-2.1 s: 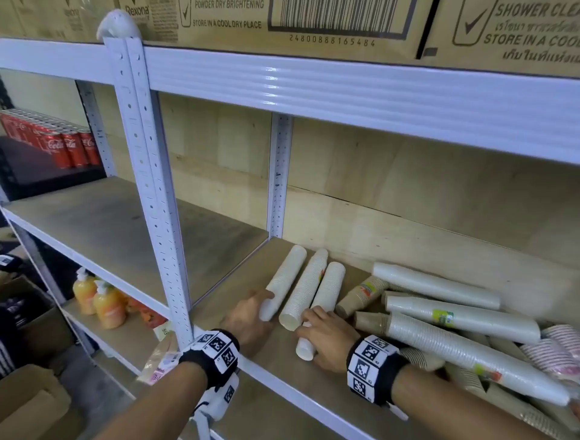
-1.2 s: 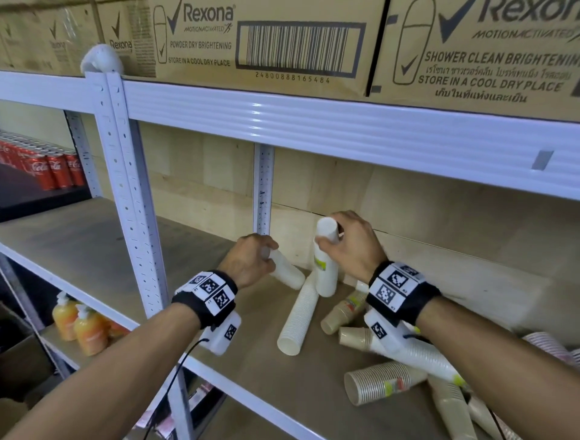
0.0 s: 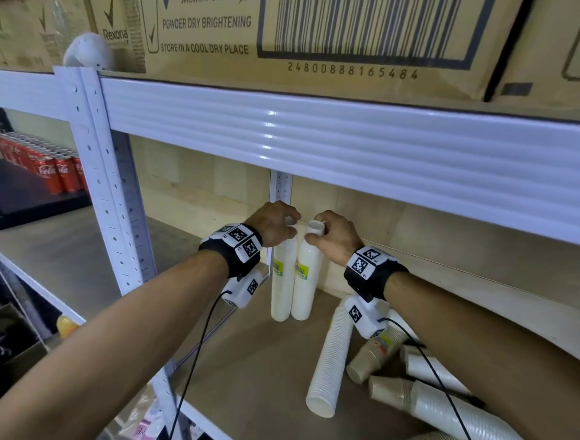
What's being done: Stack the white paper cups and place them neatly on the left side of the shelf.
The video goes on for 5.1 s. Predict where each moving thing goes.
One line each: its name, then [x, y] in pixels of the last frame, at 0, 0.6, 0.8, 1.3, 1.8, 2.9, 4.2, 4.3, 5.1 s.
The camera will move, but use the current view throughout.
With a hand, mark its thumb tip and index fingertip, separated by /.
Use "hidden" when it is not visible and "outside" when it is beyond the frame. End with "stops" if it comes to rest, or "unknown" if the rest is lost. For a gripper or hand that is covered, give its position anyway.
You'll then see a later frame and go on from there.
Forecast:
white paper cup stack: [283, 272] [283, 271] [283, 271] [282, 270] [307, 341] stops
white paper cup stack: [307, 271] [306, 271] [306, 271] [305, 271] [322, 298] [322, 298] [322, 298] [322, 298] hidden
white paper cup stack: [332, 359] [332, 359] [332, 359] [332, 359] [332, 359] [342, 369] [343, 296] [332, 294] [275, 283]
white paper cup stack: [462, 415] [462, 415] [462, 415] [462, 415] [462, 415] outside [455, 352] [418, 326] [303, 293]
left hand: [295, 229]/[299, 217] [295, 229]/[296, 215] [295, 230]/[292, 221] [294, 229]/[289, 216] [351, 230]/[344, 204] [348, 377]/[332, 332] [333, 338]/[321, 287] [324, 340]/[312, 284] [280, 326]/[269, 283]
right hand: [307, 236]/[312, 224] [301, 234]/[310, 218] [305, 235]/[308, 220] [303, 234]/[310, 216] [349, 258]/[355, 232] outside [466, 303]/[467, 273] [432, 284]/[434, 254] [305, 261]/[305, 227]

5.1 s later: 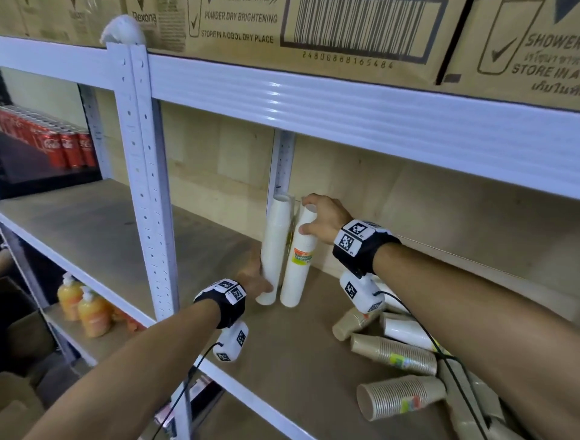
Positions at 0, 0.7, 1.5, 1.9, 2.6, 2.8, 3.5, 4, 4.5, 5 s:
white paper cup stack: [275, 249] [274, 258] [274, 260] [274, 260] [275, 260] [276, 259] [274, 262] [286, 259] stops
left hand: [276, 289]/[267, 253] [284, 231]/[269, 210] [295, 212]/[283, 199] [293, 213]/[283, 199] [296, 216]/[286, 200] [291, 217]/[290, 204] [292, 217]/[295, 206] [312, 198]/[313, 183] [401, 229]/[403, 210] [394, 287]/[399, 268]
right hand: [302, 229]/[303, 201] [303, 216]/[300, 206] [303, 219]/[303, 209] [303, 218]/[304, 209] [302, 219]/[305, 210] [302, 218]/[304, 209] [301, 220]/[303, 212] [319, 222]/[316, 199] [404, 265]/[403, 237] [421, 333]/[414, 303]

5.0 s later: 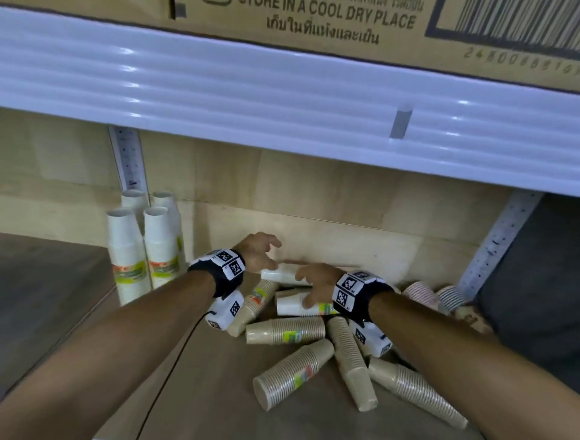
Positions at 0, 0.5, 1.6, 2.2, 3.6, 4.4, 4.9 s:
white paper cup stack: [290, 275] [318, 272] [308, 207] [169, 287] [75, 338] stops
white paper cup stack: [313, 305] [326, 295] [364, 270] [254, 297] [104, 340] [110, 337] [109, 338]
left hand: [277, 266]/[281, 246] [278, 286]/[281, 262] [297, 191]/[297, 173] [187, 188]/[187, 163] [111, 249]/[125, 229] [112, 242]/[123, 222] [109, 241]/[114, 224]
right hand: [305, 304]/[298, 276] [307, 315]/[298, 289] [326, 260]/[323, 226] [224, 235]/[235, 209] [123, 243]/[139, 234] [139, 244]/[141, 227] [138, 244]/[141, 227]

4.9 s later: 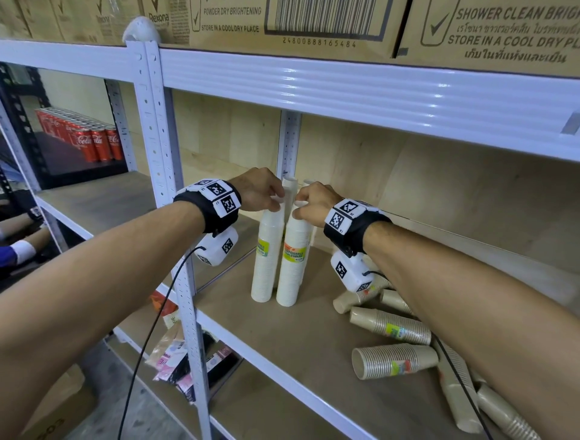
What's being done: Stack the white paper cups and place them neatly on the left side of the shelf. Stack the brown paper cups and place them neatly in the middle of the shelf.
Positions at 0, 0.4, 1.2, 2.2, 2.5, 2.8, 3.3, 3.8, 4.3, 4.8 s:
white paper cup stack: [266, 251] [266, 253] [266, 251] [272, 234] stops
white paper cup stack: [294, 254] [293, 254] [293, 253] [303, 232] stops
brown paper cup stack: [355, 298] [355, 298] [355, 298] [355, 298] [355, 298] [355, 298] [360, 291] [364, 286] [357, 276] [345, 264]
brown paper cup stack: [390, 326] [390, 326] [390, 326] [390, 326] [390, 326] [390, 326] [374, 319] [376, 310] [392, 288] [371, 263]
left hand: [279, 205]/[282, 195] [279, 207]/[282, 197] [287, 197]/[287, 186] [435, 244]/[431, 233] [411, 273]/[412, 260] [377, 293]/[382, 277] [352, 306]/[356, 282] [344, 300]/[353, 288] [364, 255]/[363, 243] [353, 240]/[352, 233]
right hand: [296, 212]/[297, 201] [294, 213]/[297, 202] [298, 212]/[301, 194] [480, 272]/[486, 258] [466, 304]/[467, 289] [413, 316]/[415, 299] [371, 329]/[373, 306] [378, 327]/[372, 305] [384, 281]/[392, 269] [367, 257]/[376, 244]

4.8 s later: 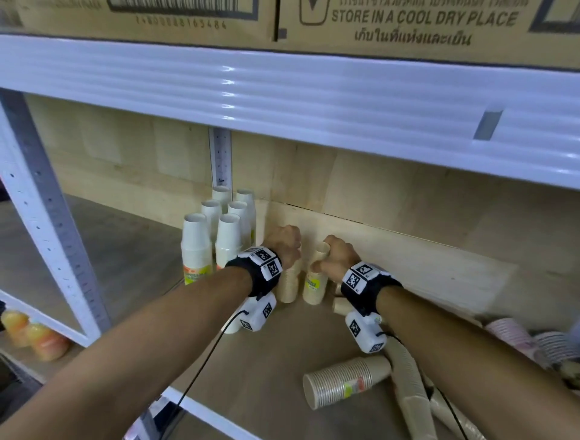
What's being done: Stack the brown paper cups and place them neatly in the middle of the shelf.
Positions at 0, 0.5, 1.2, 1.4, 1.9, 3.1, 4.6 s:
brown paper cup stack: [316, 275] [309, 274] [310, 274] [309, 273] [311, 287] stops
brown paper cup stack: [346, 381] [346, 381] [346, 381] [346, 381] [346, 381] [351, 389] [278, 306]
brown paper cup stack: [411, 395] [411, 395] [411, 395] [411, 395] [411, 395] [415, 406] [322, 321]
left hand: [296, 251]/[296, 243] [296, 247]/[288, 240] [295, 252]/[294, 252] [294, 246]/[292, 249] [305, 243]/[303, 229] [369, 395]/[368, 358] [295, 292]/[299, 258]
right hand: [312, 268]/[321, 253] [302, 261]/[314, 250] [309, 257]/[309, 250] [306, 253]/[311, 247] [319, 257]/[326, 241] [400, 422]/[424, 394] [340, 285]/[335, 273]

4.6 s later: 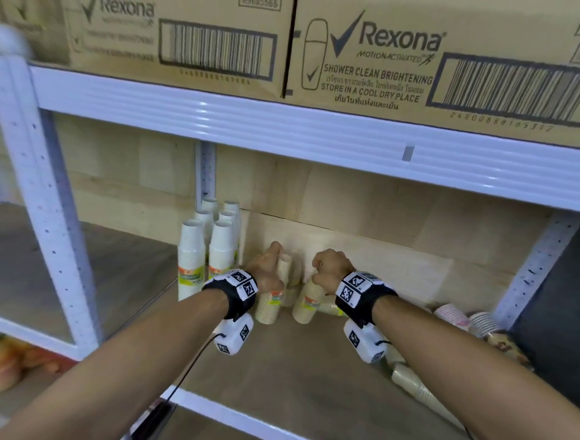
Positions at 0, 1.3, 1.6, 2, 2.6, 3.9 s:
brown paper cup stack: [273, 290] [266, 288] [266, 287] [278, 276] stops
brown paper cup stack: [310, 298] [285, 288] [285, 288] [291, 279] stops
brown paper cup stack: [330, 308] [330, 308] [330, 308] [330, 308] [330, 308] [346, 306]
left hand: [280, 287]/[282, 258] [272, 265]/[269, 258] [272, 267]/[272, 260] [282, 253]/[280, 239] [344, 279]/[342, 258] [326, 311]/[331, 297]
right hand: [318, 279]/[313, 270] [286, 269]/[286, 264] [287, 269]/[287, 264] [308, 258]/[309, 245] [385, 303]/[389, 290] [399, 388]/[405, 369]

